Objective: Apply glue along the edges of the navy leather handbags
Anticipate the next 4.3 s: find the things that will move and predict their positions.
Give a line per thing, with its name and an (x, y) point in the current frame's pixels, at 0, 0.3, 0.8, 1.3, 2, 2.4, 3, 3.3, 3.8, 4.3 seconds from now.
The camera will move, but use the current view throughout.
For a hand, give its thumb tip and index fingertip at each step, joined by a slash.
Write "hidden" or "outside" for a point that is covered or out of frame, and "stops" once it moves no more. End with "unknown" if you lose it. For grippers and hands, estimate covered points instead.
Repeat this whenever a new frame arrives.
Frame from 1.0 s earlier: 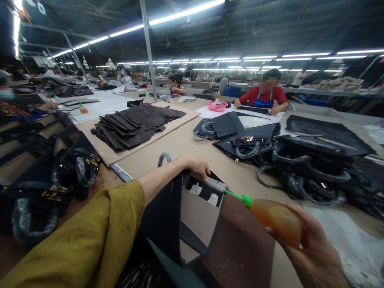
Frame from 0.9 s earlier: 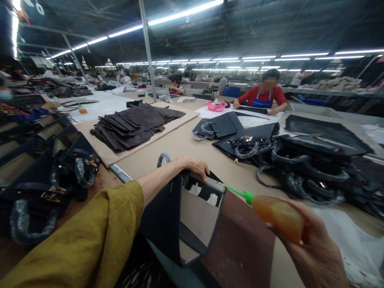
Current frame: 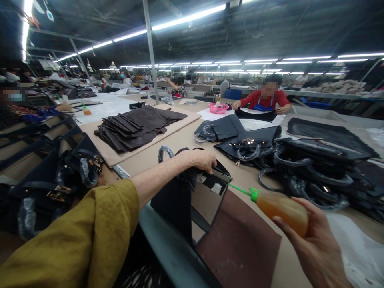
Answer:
amber glue bottle with green nozzle: (281, 210) (278, 211) (277, 213) (272, 220) (261, 240) (252, 251) (270, 225) (249, 249) (281, 237) (266, 233)
navy leather handbag with wrapped handles: (189, 198) (189, 199) (189, 201) (190, 201) (188, 199) (188, 199) (188, 200) (188, 197) (190, 181) (187, 204)
left hand: (211, 174)/(210, 173) (211, 176)/(210, 174) (211, 177)/(210, 175) (211, 178)/(210, 177) (209, 180)/(210, 177) (210, 181)/(211, 178) (209, 180)/(210, 178) (207, 181)/(208, 175) (202, 164)/(207, 155) (206, 192)/(213, 182)
right hand: (277, 214)/(292, 198) (274, 213)/(288, 198) (272, 216)/(285, 201) (268, 227)/(279, 208) (258, 250)/(267, 227) (251, 260)/(257, 234) (262, 236)/(280, 211) (247, 260)/(254, 235) (281, 235)/(280, 221) (267, 230)/(270, 221)

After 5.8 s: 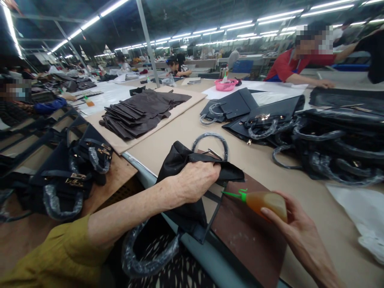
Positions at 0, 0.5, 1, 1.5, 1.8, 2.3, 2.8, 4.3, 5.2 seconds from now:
amber glue bottle with green nozzle: (265, 205) (264, 201) (266, 214) (263, 218) (261, 216) (265, 220) (263, 221) (272, 261) hidden
navy leather handbag with wrapped handles: (192, 194) (191, 196) (190, 201) (188, 210) (187, 211) (187, 211) (186, 211) (187, 207) (187, 206)
left hand: (203, 180)/(216, 172) (206, 181)/(214, 176) (204, 185)/(213, 179) (199, 194)/(213, 186) (197, 196)/(213, 185) (195, 197)/(211, 191) (195, 196)/(212, 188) (202, 195)/(212, 187) (202, 192)/(212, 186)
right hand: (262, 207)/(270, 193) (261, 204)/(271, 190) (266, 215)/(273, 202) (260, 218)/(267, 205) (259, 216)/(267, 203) (263, 217)/(270, 206) (261, 218)/(266, 207) (271, 258)/(271, 236) unknown

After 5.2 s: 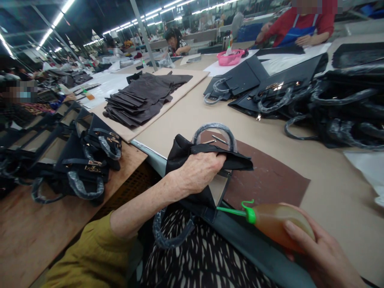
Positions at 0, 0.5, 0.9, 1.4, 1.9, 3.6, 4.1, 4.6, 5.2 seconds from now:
amber glue bottle with green nozzle: hidden hidden hidden (276, 209) (272, 192) hidden (278, 73) (291, 82) (278, 89)
navy leather handbag with wrapped handles: (199, 179) (199, 179) (198, 179) (198, 180) (199, 173) hidden (230, 161) (221, 140) (211, 145)

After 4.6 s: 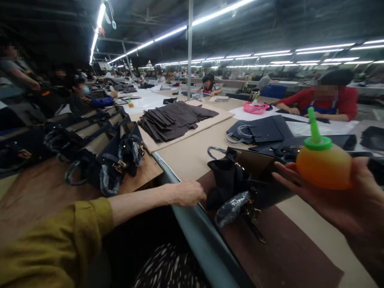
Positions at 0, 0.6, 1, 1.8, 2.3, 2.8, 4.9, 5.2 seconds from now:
amber glue bottle with green nozzle: (323, 162) (312, 164) (316, 166) (349, 178) (332, 190) (333, 189) (332, 232) (320, 227)
navy leather handbag with wrapped handles: (249, 186) (239, 188) (235, 200) (256, 214) (246, 221) (248, 212) hidden (209, 219)
right hand: (361, 156)/(309, 149) (343, 158)/(309, 145) (347, 156)/(314, 150) outside/(327, 165) (366, 179)/(314, 172) (365, 182)/(312, 172) (329, 241)/(344, 219) (317, 234)/(330, 216)

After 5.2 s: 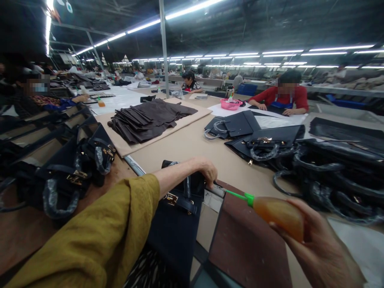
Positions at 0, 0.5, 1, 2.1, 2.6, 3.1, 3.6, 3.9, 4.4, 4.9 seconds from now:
amber glue bottle with green nozzle: (277, 214) (273, 217) (272, 216) (265, 234) (267, 223) (266, 233) (263, 251) (260, 261) (261, 276) outside
left hand: (217, 187)/(220, 181) (224, 184)/(225, 182) (215, 189)/(217, 185) (212, 193)/(211, 194) stops
right hand: (274, 223)/(285, 202) (268, 227)/(279, 206) (266, 228)/(279, 206) (264, 238)/(271, 219) (264, 227)/(275, 211) (264, 239)/(272, 220) (260, 255)/(265, 233) (258, 267)/(262, 241) (257, 279)/(259, 249) outside/(254, 262)

